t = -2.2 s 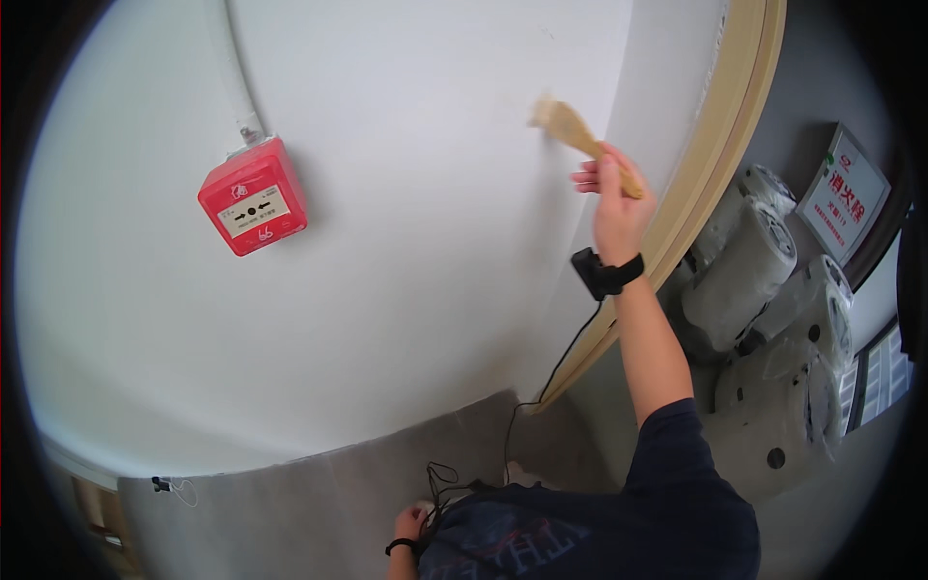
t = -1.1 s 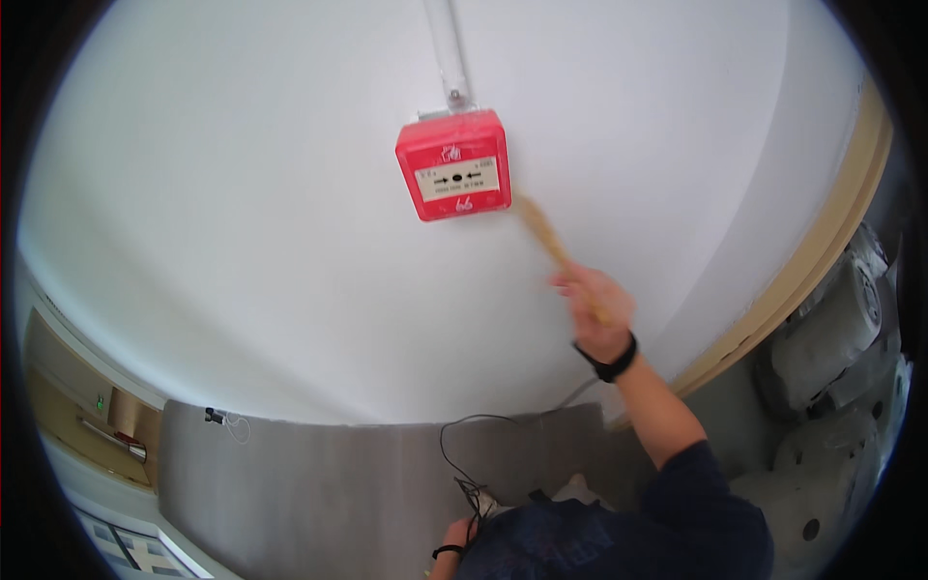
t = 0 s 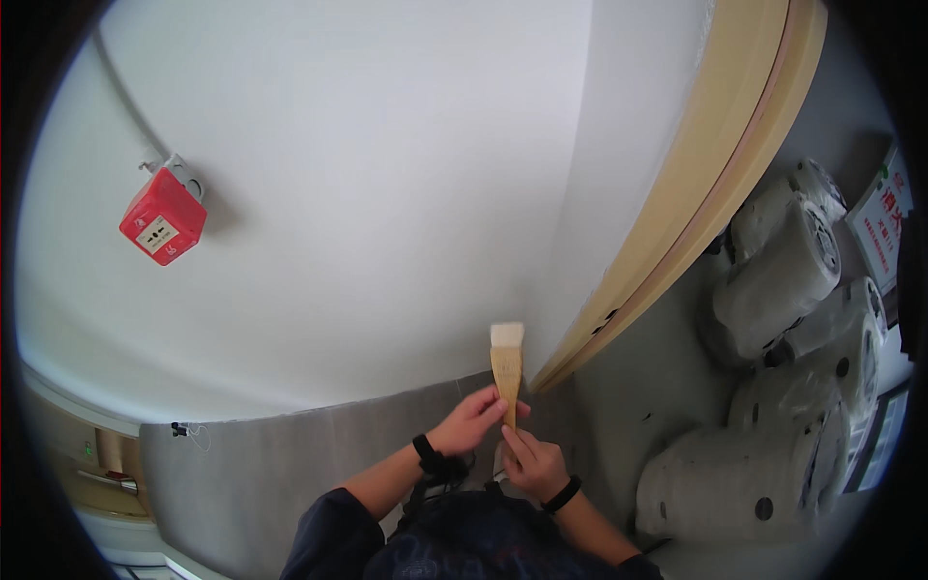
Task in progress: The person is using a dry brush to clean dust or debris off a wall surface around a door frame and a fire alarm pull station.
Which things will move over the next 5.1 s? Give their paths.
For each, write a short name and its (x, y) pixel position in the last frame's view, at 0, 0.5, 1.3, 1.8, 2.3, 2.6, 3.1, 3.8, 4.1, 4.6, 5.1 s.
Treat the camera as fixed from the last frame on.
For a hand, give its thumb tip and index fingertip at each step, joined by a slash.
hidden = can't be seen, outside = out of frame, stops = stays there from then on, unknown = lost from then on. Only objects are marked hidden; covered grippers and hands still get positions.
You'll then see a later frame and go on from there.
flat wooden brush: (508, 377) (586, 141) (607, 152) (534, 228) (608, 99) (518, 338) outside (538, 192) (598, 222) (545, 257) (512, 353)
left hand: (505, 400)/(521, 401) (559, 162)/(577, 185) (575, 178)/(574, 211) (513, 241)/(507, 261) (587, 130)/(575, 154) (512, 342)/(494, 356) outside (516, 210)/(517, 232) (570, 242)/(564, 259) (528, 269)/(526, 288) (507, 352)/(488, 360)
right hand: (507, 451)/(511, 431) (510, 486)/(520, 482) (543, 510)/(546, 507) (536, 532)/(555, 527) (551, 507)/(559, 504) (550, 531)/(555, 530) (556, 496)/(558, 498) (545, 521)/(542, 523) (552, 509)/(550, 509) (527, 549)/(525, 553) (531, 531)/(532, 531)

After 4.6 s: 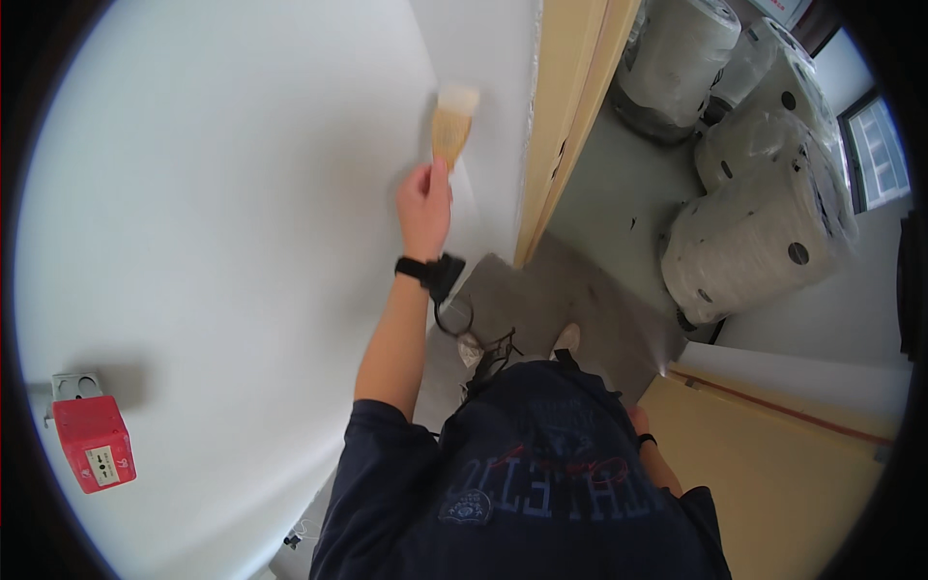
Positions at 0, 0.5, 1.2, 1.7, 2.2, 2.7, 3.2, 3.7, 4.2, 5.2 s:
flat wooden brush: (448, 141) (480, 252) (469, 254) (485, 201) (457, 175) (457, 229) (444, 268) (264, 272) (230, 392) (262, 364)
left hand: (439, 164)/(450, 184) (475, 254)/(463, 273) (463, 246)/(456, 269) (477, 219)/(471, 238) (456, 193)/(467, 219) (453, 247)/(454, 261) (449, 263)/(462, 278) (303, 296)/(329, 286) (263, 406)/(291, 388) (282, 379)/(303, 370)
right hand: (621, 409)/(623, 413) (614, 392)/(614, 391) (619, 393)/(617, 394) (622, 412)/(620, 414) (620, 419)/(619, 419) (619, 414)/(619, 416) (657, 372)/(660, 372) (684, 323)/(689, 326) (654, 326)/(657, 327) (607, 323)/(609, 331)

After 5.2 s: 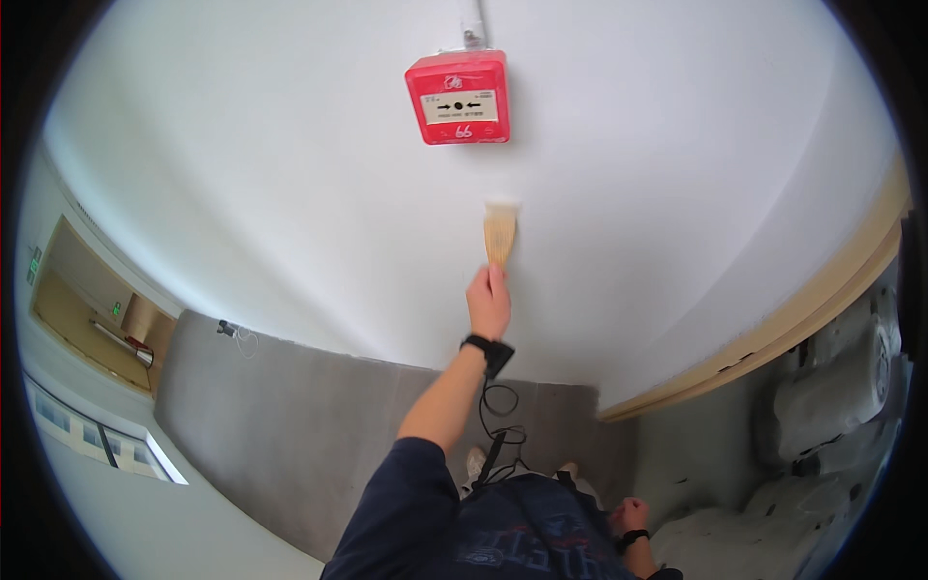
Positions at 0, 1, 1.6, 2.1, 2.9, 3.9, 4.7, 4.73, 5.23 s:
flat wooden brush: (499, 246) (533, 255) (536, 315) (522, 367) (561, 316) (588, 262) (611, 268) (614, 280) (550, 321)
left hand: (498, 268)/(507, 283) (520, 281)/(523, 300) (525, 331)/(522, 348) (531, 368)/(521, 387) (545, 332)/(542, 348) (588, 283)/(588, 300) (610, 307)/(612, 309) (613, 306)/(613, 310) (555, 333)/(550, 345)
right hand: (623, 500)/(617, 507) (609, 523)/(608, 526) (600, 538)/(599, 541) (606, 530)/(602, 533) (593, 534)/(594, 535) (600, 533)/(599, 535) (641, 487)/(642, 493) (640, 489)/(641, 494) (580, 507)/(582, 511)

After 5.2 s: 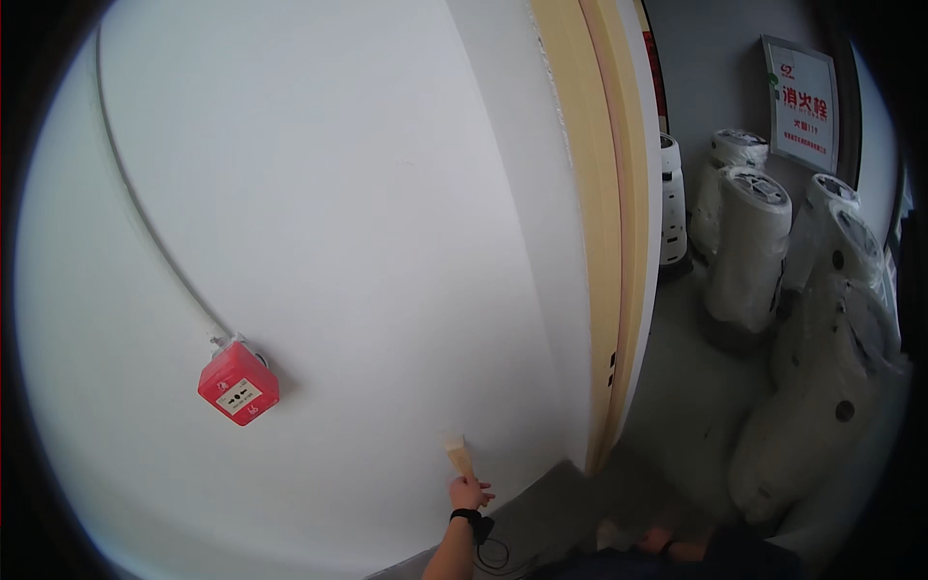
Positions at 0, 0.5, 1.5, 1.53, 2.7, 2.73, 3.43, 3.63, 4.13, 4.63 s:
flat wooden brush: (461, 461) (496, 434) (536, 357) (536, 364) (545, 397) (539, 397) (531, 441) (575, 475) (548, 439) (493, 460)
left hand: (471, 467)/(478, 477) (502, 448)/(511, 454) (502, 548)/(509, 550) (496, 560)/(503, 563) outside outside outside outside outside outside
right hand: (635, 544)/(641, 544) (658, 531)/(661, 532) (547, 391)/(542, 395) (549, 388)/(544, 392) (553, 422)/(551, 431) (549, 419)/(548, 429) (543, 452)/(549, 462) (579, 480)/(583, 489) (550, 447)/(556, 454) (493, 469)/(504, 475)

